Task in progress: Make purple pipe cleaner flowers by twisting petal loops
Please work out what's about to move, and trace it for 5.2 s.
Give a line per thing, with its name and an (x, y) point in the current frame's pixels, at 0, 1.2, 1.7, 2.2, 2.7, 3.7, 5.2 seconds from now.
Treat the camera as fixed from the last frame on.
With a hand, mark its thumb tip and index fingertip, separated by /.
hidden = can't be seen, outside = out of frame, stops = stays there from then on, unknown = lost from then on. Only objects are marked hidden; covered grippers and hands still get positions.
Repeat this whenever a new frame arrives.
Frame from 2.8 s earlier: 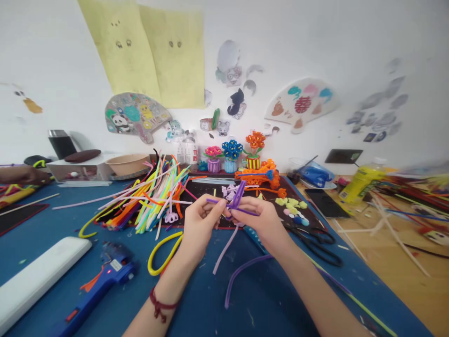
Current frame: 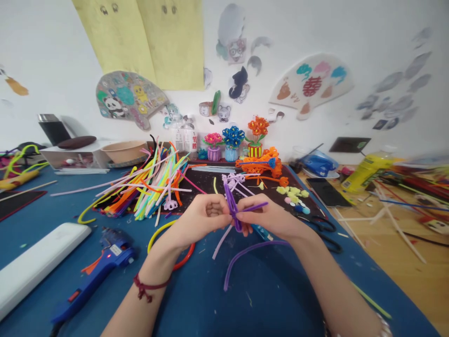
purple pipe cleaner flower: (234, 212) (236, 198) (235, 197) (235, 199) (240, 204) (236, 199) (236, 201)
left hand: (237, 220)/(229, 220) (230, 201)/(229, 207) (232, 196)/(230, 203) (236, 201)/(233, 199) (229, 209)/(244, 210) (230, 203)/(234, 205) (231, 202)/(232, 206)
right hand: (233, 216)/(237, 225) (237, 199)/(239, 207) (240, 201)/(236, 208) (238, 201)/(240, 210) (238, 202)/(244, 212) (237, 202)/(239, 211) (236, 202)/(238, 210)

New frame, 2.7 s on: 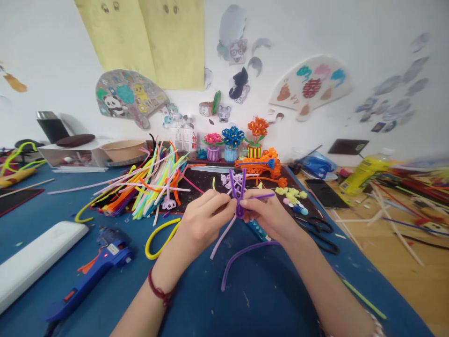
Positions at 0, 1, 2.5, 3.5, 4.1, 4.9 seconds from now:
purple pipe cleaner flower: (239, 204) (235, 199) (235, 201) (234, 198) (239, 197) (235, 193)
left hand: (228, 209)/(242, 210) (229, 203)/(232, 205) (229, 202)/(231, 206) (235, 201)/(231, 205) (240, 203)/(240, 210) (234, 198)/(235, 194)
right hand: (237, 202)/(242, 212) (235, 202)/(237, 211) (235, 202)/(237, 210) (237, 203)/(234, 211) (239, 195)/(242, 203) (234, 200)/(230, 194)

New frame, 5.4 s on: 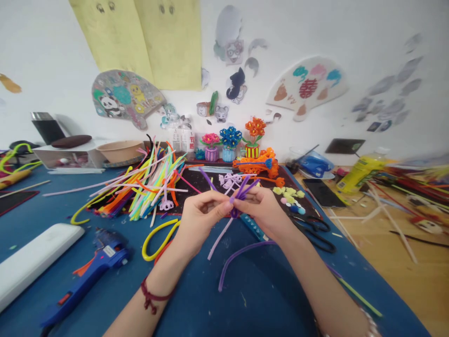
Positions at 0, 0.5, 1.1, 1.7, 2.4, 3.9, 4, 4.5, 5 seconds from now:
left hand: (236, 204)/(233, 208) (241, 208)/(230, 216) (233, 199)/(226, 208) (232, 210)/(228, 217) (228, 208)/(222, 215) (230, 197)/(225, 206) (230, 198)/(225, 205) (232, 202)/(224, 209) (228, 199)/(219, 211)
right hand: (232, 203)/(232, 199) (231, 201)/(234, 197) (235, 194)/(234, 195) (233, 195)/(232, 194) (230, 206)/(229, 185) (232, 206)/(225, 211) (232, 210)/(224, 211) (230, 210)/(226, 213) (225, 206)/(219, 209)

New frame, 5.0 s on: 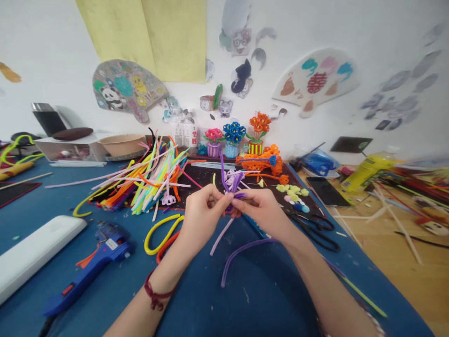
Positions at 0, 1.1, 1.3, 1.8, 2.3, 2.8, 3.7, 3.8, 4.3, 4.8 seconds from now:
left hand: (232, 194)/(223, 206) (234, 199)/(233, 198) (234, 201)/(233, 198) (224, 204)/(236, 206) (230, 192)/(227, 206) (231, 199)/(229, 207) (230, 198)/(234, 201) (230, 193)/(229, 201) (231, 194)/(226, 206) (229, 198)/(233, 204)
right hand: (230, 201)/(223, 205) (235, 199)/(231, 205) (233, 199)/(234, 208) (234, 200)/(238, 209) (238, 201)/(231, 207) (234, 207)/(227, 206) (236, 197)/(243, 211) (237, 194)/(240, 206) (233, 203)/(226, 202) (234, 201)/(234, 212)

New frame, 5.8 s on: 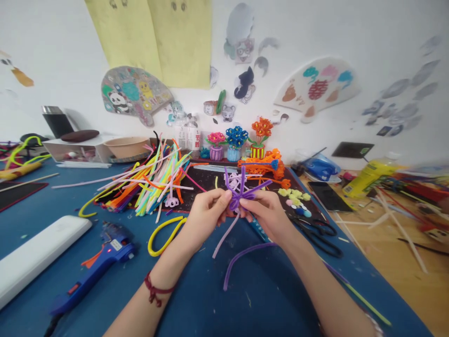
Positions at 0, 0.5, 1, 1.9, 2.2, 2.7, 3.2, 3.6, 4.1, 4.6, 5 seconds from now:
left hand: (235, 192)/(233, 212) (238, 201)/(232, 211) (234, 200)/(230, 205) (225, 188)/(220, 199) (232, 193)/(227, 192) (236, 200)/(239, 193) (241, 205)/(237, 209) (238, 205)/(232, 211) (234, 200)/(230, 206) (236, 198)/(225, 195) (236, 203)/(234, 206)
right hand: (239, 202)/(239, 211) (238, 198)/(240, 208) (237, 200)/(239, 208) (233, 197)/(227, 196) (234, 197)/(233, 201) (241, 196)/(237, 195) (244, 191)/(238, 197) (242, 191)/(238, 205) (235, 201)/(237, 201) (232, 208)/(233, 196) (232, 210)/(231, 187)

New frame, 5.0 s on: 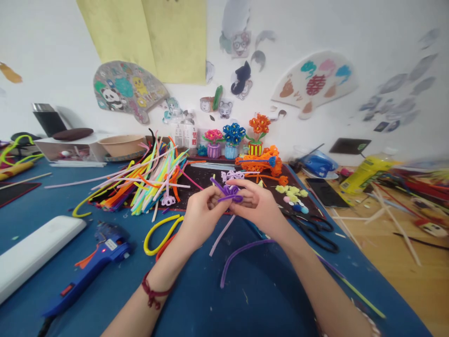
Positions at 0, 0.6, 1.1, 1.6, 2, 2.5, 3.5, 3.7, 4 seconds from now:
left hand: (233, 200)/(231, 203) (233, 197)/(230, 196) (232, 198)/(231, 200) (235, 197)/(233, 198) (237, 197)/(225, 191) (233, 196)/(226, 196) (233, 201)/(226, 205) stops
right hand: (228, 207)/(227, 185) (229, 207)/(228, 182) (233, 208)/(232, 181) (237, 205)/(231, 182) (237, 198)/(238, 202) (231, 206)/(230, 203) (237, 196)/(237, 200) (237, 198)/(236, 202) (234, 202)/(235, 206)

